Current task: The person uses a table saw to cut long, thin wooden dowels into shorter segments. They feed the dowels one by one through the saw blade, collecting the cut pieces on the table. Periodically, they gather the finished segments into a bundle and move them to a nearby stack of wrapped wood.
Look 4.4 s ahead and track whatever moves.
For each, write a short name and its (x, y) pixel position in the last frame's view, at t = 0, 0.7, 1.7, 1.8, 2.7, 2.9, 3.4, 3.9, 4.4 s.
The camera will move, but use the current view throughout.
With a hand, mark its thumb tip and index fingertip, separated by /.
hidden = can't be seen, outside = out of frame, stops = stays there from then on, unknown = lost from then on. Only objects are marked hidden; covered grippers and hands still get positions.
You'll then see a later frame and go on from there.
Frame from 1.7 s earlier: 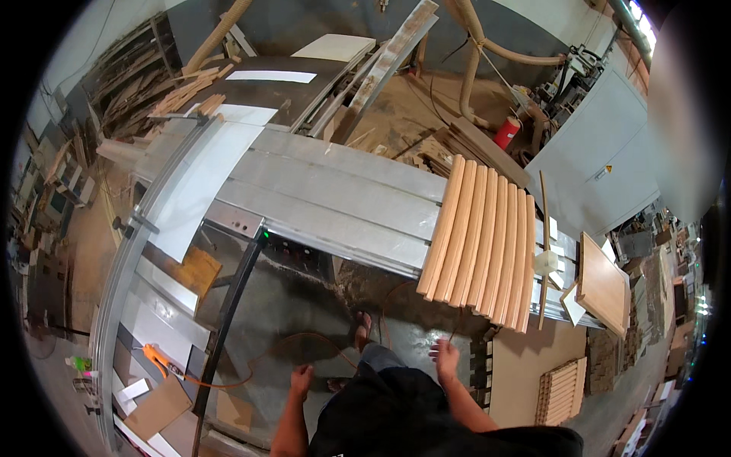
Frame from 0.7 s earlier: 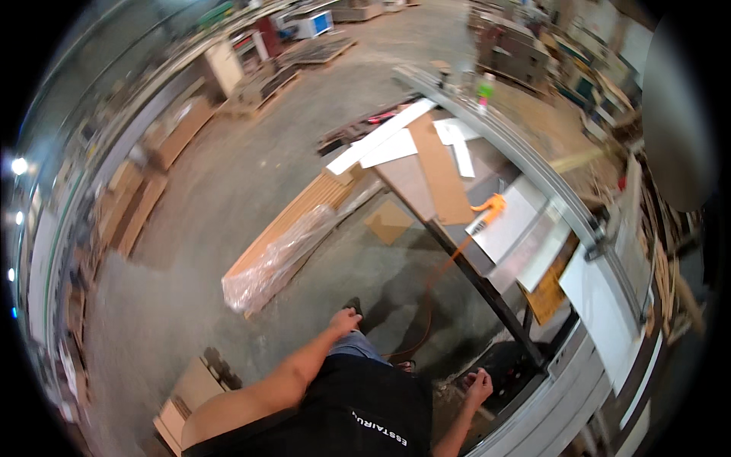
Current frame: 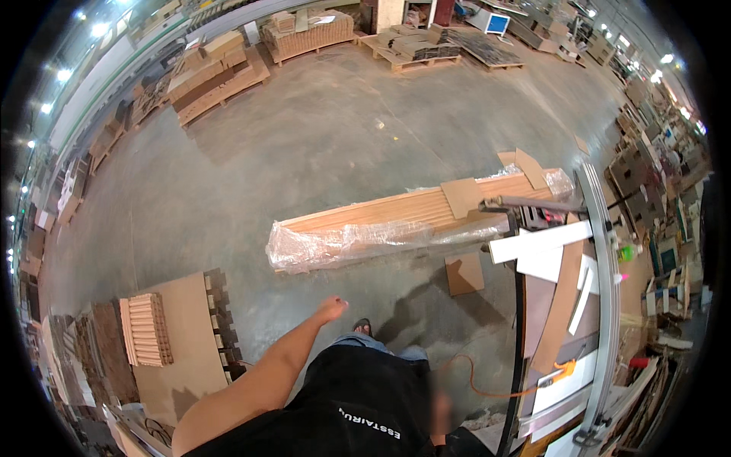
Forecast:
clear plastic wrap: (365, 240) (365, 240) (351, 251) (350, 251) (372, 264) (378, 267) (385, 256) stops
left hand: (347, 302)/(341, 303) (319, 268)/(312, 273) (318, 230)/(312, 221) (317, 231)/(312, 223) (340, 270)/(337, 267) (339, 274)/(336, 272) (344, 257)/(347, 249) (344, 254)/(347, 248) (348, 246)/(350, 240)
right hand: (434, 389)/(433, 388) (431, 332)/(431, 333) (380, 267)/(384, 266) (379, 267)/(381, 266) (372, 254)/(372, 256) (374, 255)/(374, 257) (376, 254)/(375, 256) (375, 255)/(372, 257) (394, 348)/(394, 353)

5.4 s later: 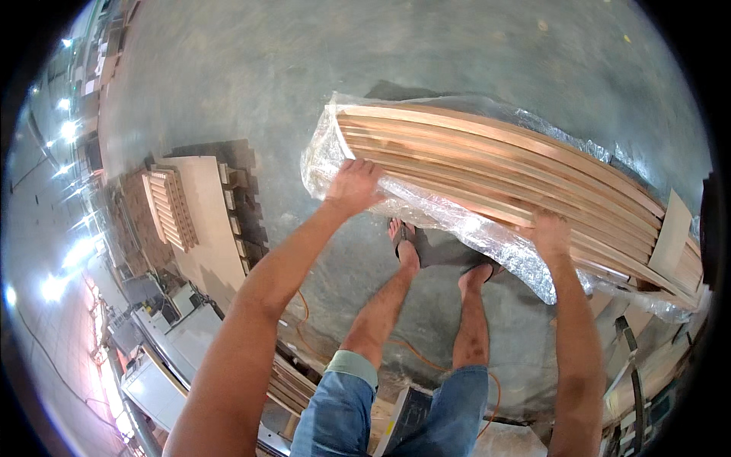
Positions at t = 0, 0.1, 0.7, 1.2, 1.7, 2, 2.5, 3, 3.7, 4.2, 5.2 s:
long wooden dowel: (520, 217) (530, 195) (551, 220) (570, 304) (543, 370) (566, 415) (629, 421) hidden outside outside outside
clear plastic wrap: (445, 219) (434, 215) (456, 241) (483, 239) (483, 239) (483, 239) (483, 239) (483, 239) (483, 239) (483, 239) hidden
left hand: (383, 191)/(377, 172) (356, 182)/(356, 174) (336, 206)/(335, 197) (353, 285)/(345, 243) (205, 309)/(191, 294) (174, 296)/(167, 283) (200, 295)/(193, 269) outside/(306, 448) outside unknown
right hand: (519, 228)/(536, 214) (535, 205)/(553, 194) (553, 233)/(571, 224) (505, 295)/(517, 294) (429, 398)/(435, 389) (517, 424)/(527, 412) outside outside outside outside outside

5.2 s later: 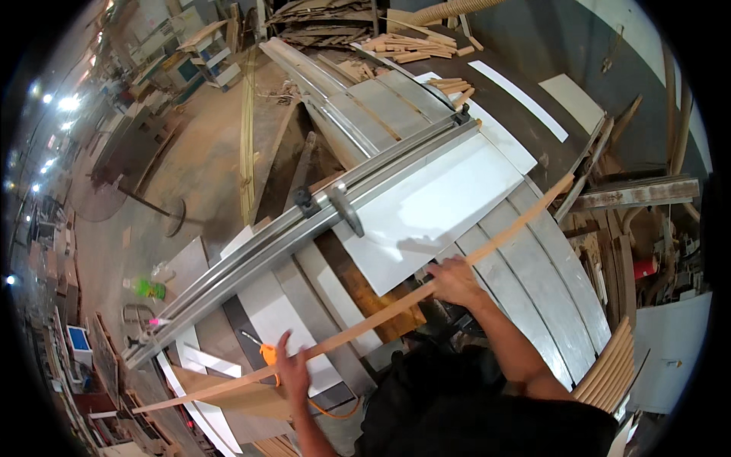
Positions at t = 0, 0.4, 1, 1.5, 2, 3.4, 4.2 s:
long wooden dowel: (383, 315) (372, 276) (373, 253) (364, 241) (358, 222) (359, 209) (361, 205)
metal flip stop: (344, 209) (340, 215) (310, 167) stops
left hand: (300, 348)/(286, 333) (386, 242)/(344, 229) (359, 237)/(346, 212) (341, 274)/(325, 267) (321, 253)/(298, 226) (322, 240)/(292, 223) (319, 241)/(289, 225)
right hand: (434, 288)/(436, 278) (388, 275)/(395, 257) (410, 225)/(413, 217) (456, 172)/(479, 171) (445, 160)/(454, 159) (449, 148)/(462, 147) (445, 147)/(459, 144)

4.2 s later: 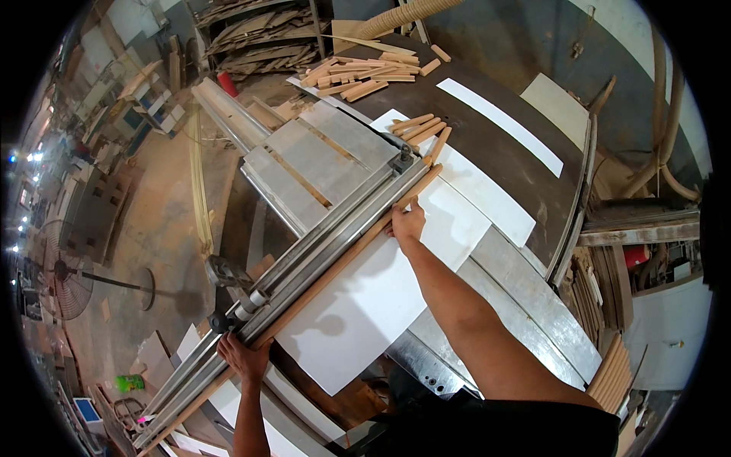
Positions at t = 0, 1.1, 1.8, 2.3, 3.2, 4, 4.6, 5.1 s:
long wooden dowel: (303, 302) (300, 297) (300, 294) (299, 300) (299, 397) (301, 435) outside hidden
sliding saw table with crosscut fence: (371, 286) (374, 280) (385, 275) (377, 281) (368, 313) stops
left hand: (268, 340)/(232, 332) (267, 339)/(231, 330) (260, 341)/(225, 333) (265, 341)/(229, 332) (295, 402)/(292, 397) (201, 449)/(209, 448) unknown
right hand: (397, 206)/(415, 195) (389, 203)/(406, 193) (381, 203)/(400, 194) (386, 205)/(407, 196) (451, 289)/(472, 270) (399, 396)/(393, 394) (177, 380)/(105, 358) unknown

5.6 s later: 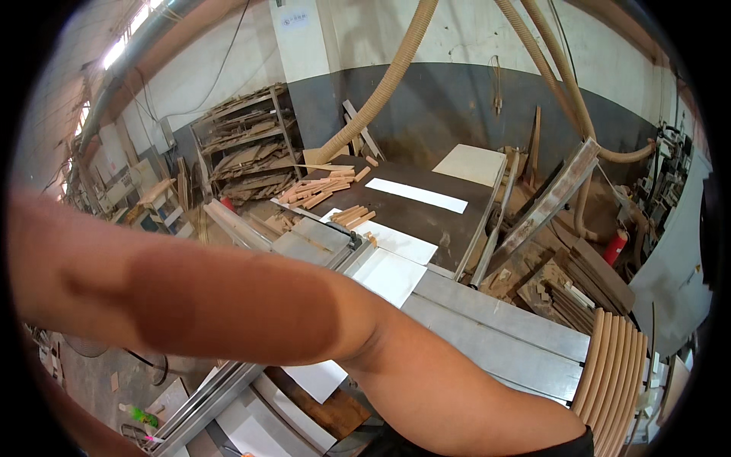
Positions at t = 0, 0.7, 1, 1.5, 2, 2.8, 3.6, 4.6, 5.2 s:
long wooden dowel: hidden (386, 268) (402, 295) (399, 276) (395, 257) (384, 252) (368, 259) (383, 244) (384, 242)
metal flip stop: (253, 318) (253, 318) (253, 318) (253, 318) (249, 316) (279, 344) (274, 339) stops
sliding saw table with crosscut fence: (371, 286) (371, 286) (371, 286) (371, 286) (371, 286) (371, 286) (308, 299) (346, 285) (357, 293)
left hand: (40, 278)/(39, 278) (196, 442)/(189, 442) outside (348, 365)/(342, 362) (260, 314)/(239, 308) (307, 369)/(295, 367) (343, 314)/(316, 296) (340, 310)/(315, 299) (360, 281)/(341, 271)

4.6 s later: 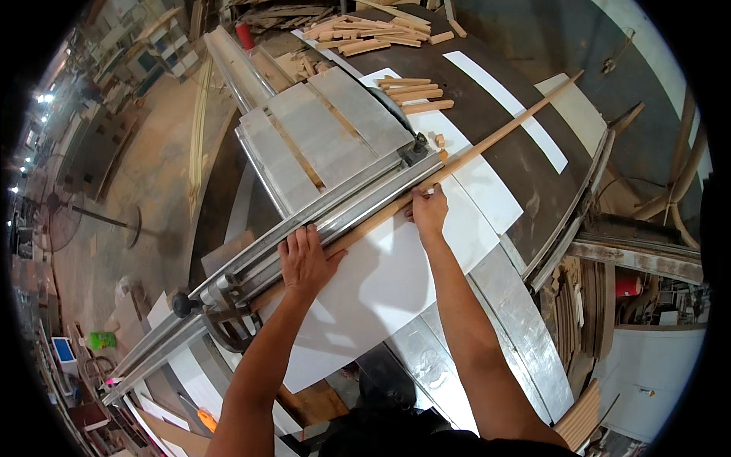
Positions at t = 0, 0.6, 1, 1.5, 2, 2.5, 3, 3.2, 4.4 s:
sliding saw table with crosscut fence: (377, 280) (381, 274) (388, 269) (393, 263) stops
small wooden offcut: (440, 141) (440, 141) (440, 141) (479, 97) hidden hidden hidden hidden hidden
left hand: (342, 254)/(308, 226) (387, 214)/(365, 188) (392, 215)/(365, 186) (392, 214)/(365, 189) (390, 216)/(362, 190) stops
right hand: (412, 189)/(423, 188) (409, 188)/(420, 188) (455, 167)/(458, 162) (473, 116)/(474, 108) (482, 150)/(478, 141) (477, 149)/(478, 143) stops

